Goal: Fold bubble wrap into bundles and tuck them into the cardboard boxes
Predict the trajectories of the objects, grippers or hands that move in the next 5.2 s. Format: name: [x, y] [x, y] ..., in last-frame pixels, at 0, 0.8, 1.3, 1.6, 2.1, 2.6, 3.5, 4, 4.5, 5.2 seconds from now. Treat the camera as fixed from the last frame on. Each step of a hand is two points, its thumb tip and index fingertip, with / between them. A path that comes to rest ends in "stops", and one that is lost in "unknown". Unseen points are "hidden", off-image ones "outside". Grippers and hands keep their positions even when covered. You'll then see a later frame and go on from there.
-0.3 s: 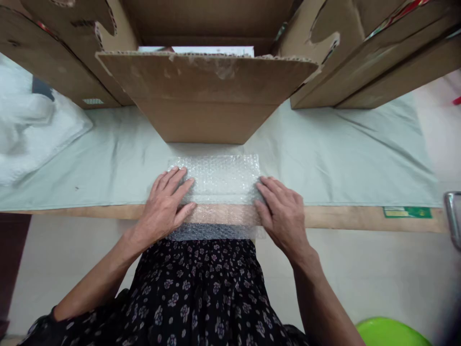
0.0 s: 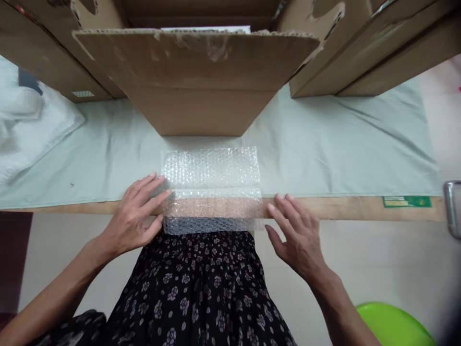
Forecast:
short bubble wrap sheet: [212, 190] [213, 178] [212, 174] [211, 174] [204, 190] [211, 197] [208, 172] [208, 174] stops
left hand: [161, 211]/[177, 192] [171, 191]/[174, 194] [172, 181]/[171, 188] [170, 176]/[163, 174] [158, 168]/[157, 163] [208, 152]/[216, 150] [196, 194]/[203, 192] [194, 203]/[199, 195] [188, 198]/[195, 193] [193, 176]/[193, 169]
right hand: [268, 221]/[265, 204] [260, 185]/[258, 184] [251, 167]/[254, 162] [248, 164]/[255, 150] [242, 200]/[249, 173] [218, 239]/[206, 225] [221, 202]/[236, 167] [220, 205]/[210, 194] [224, 201]/[209, 193] [215, 193]/[208, 185]

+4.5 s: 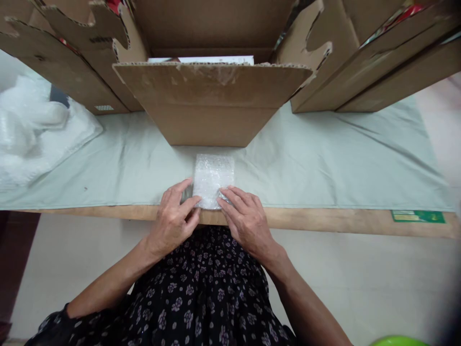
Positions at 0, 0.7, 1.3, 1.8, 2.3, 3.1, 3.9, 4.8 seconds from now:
short bubble wrap sheet: [214, 181] [212, 183] [213, 192] [225, 211] outside [268, 69] [270, 148] [270, 148]
cardboard box with white carton: [212, 77] [212, 77] [212, 77] [212, 77] [212, 72] [194, 57] [207, 136] [368, 127]
left hand: [194, 205]/[201, 200] [199, 183]/[200, 177] [217, 200]/[217, 194] [219, 212]/[228, 207] [181, 105]/[185, 48] [167, 112]/[147, 36] [171, 185]/[151, 155] [252, 144]/[251, 113]
right hand: [229, 209]/[215, 201] [220, 200]/[214, 192] [228, 206]/[226, 190] [236, 211]/[232, 202] outside [289, 40]/[294, 54] [252, 168]/[246, 164] [314, 207]/[356, 184]

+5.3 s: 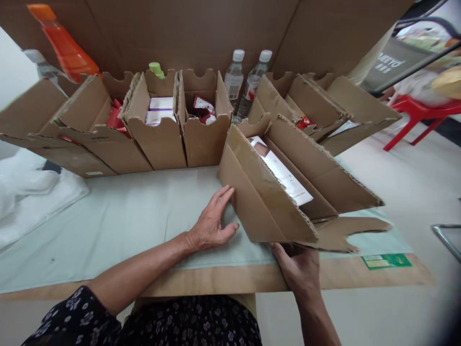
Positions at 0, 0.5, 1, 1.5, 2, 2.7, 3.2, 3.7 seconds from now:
cardboard box with white carton: [285, 187] [262, 158] [255, 128] [251, 121] stops
cardboard box with dark red packets: [205, 120] [205, 120] [205, 120] [205, 120] [205, 120] [204, 118] [262, 215] [271, 211]
left hand: [235, 226]/[236, 189] [237, 238]/[238, 191] [236, 236]/[243, 197] [235, 236]/[247, 203] [234, 236]/[247, 218] [233, 230]/[243, 221] [174, 241]/[179, 230] [201, 236]/[194, 205]
right hand: [268, 238]/[276, 233] [259, 213]/[282, 205] [258, 170]/[262, 175] [240, 190]/[245, 170] [246, 186]/[244, 177] [213, 135]/[210, 133] [331, 253]/[333, 237] unknown

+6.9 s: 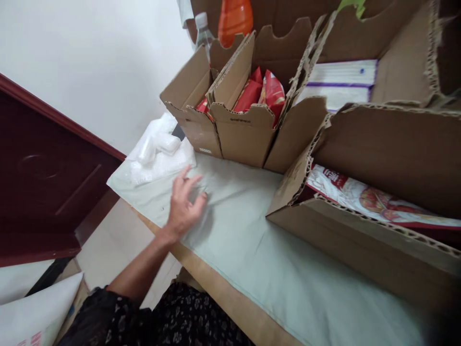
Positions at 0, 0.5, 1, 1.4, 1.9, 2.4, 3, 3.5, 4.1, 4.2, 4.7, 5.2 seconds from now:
cardboard box with dark red packets: [375, 207] [421, 210] outside outside stops
long bubble wrap sheet: [168, 144] [170, 146] [217, 251] [276, 305] [305, 328] outside outside [312, 330] outside outside [299, 325] [299, 316]
left hand: [201, 193]/[202, 178] [169, 139]/[170, 143] [204, 227]/[205, 229] [260, 277]/[254, 267] [247, 261]/[245, 253] [287, 322]/[276, 261] [222, 250]/[201, 256] [227, 276]/[231, 254] [226, 265]/[237, 264] [219, 262]/[225, 258] [224, 230]/[223, 206] [256, 285]/[266, 257]

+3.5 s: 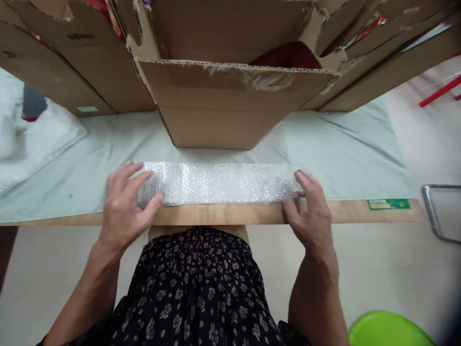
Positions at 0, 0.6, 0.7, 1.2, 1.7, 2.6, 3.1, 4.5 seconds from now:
long bubble wrap sheet: [218, 184] [247, 203] [243, 205] [218, 191] [220, 187] [227, 194] [229, 184] [216, 179]
left hand: [160, 191]/[155, 174] [160, 188]/[168, 182] [149, 186]/[154, 181] [149, 168]/[140, 150] [190, 190]/[188, 169] [183, 226]/[186, 192] [158, 200]/[159, 193] [154, 179]/[143, 184]
right hand: [284, 198]/[291, 173] [341, 185]/[332, 188] [349, 185]/[341, 189] [286, 157]/[292, 148] [230, 212]/[229, 193] [303, 223]/[293, 217] [309, 183]/[304, 187] [273, 174]/[279, 180]

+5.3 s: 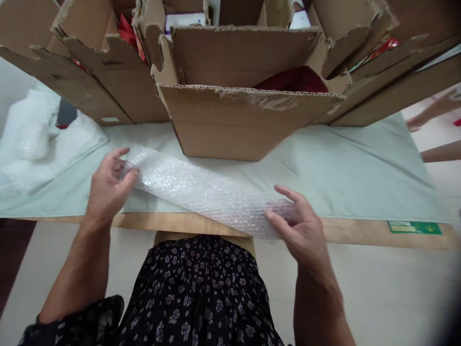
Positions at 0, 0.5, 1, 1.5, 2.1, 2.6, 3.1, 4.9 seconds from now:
long bubble wrap sheet: [202, 192] [176, 187] [168, 201] [152, 166] [156, 175] [162, 175] [165, 177] [302, 88]
left hand: [137, 168]/[129, 150] [131, 137]/[132, 122] [157, 191]/[164, 182] [152, 203]/[148, 184] [154, 209]/[155, 199] [149, 198]/[149, 186] [150, 186]/[150, 177] [185, 141]/[198, 136]
right hand: [262, 210]/[267, 188] [212, 226]/[209, 200] [188, 248]/[177, 244] [163, 182]/[171, 159] [174, 200]/[167, 201] [171, 204]/[164, 200] [173, 199]/[166, 189] [311, 69]/[317, 71]

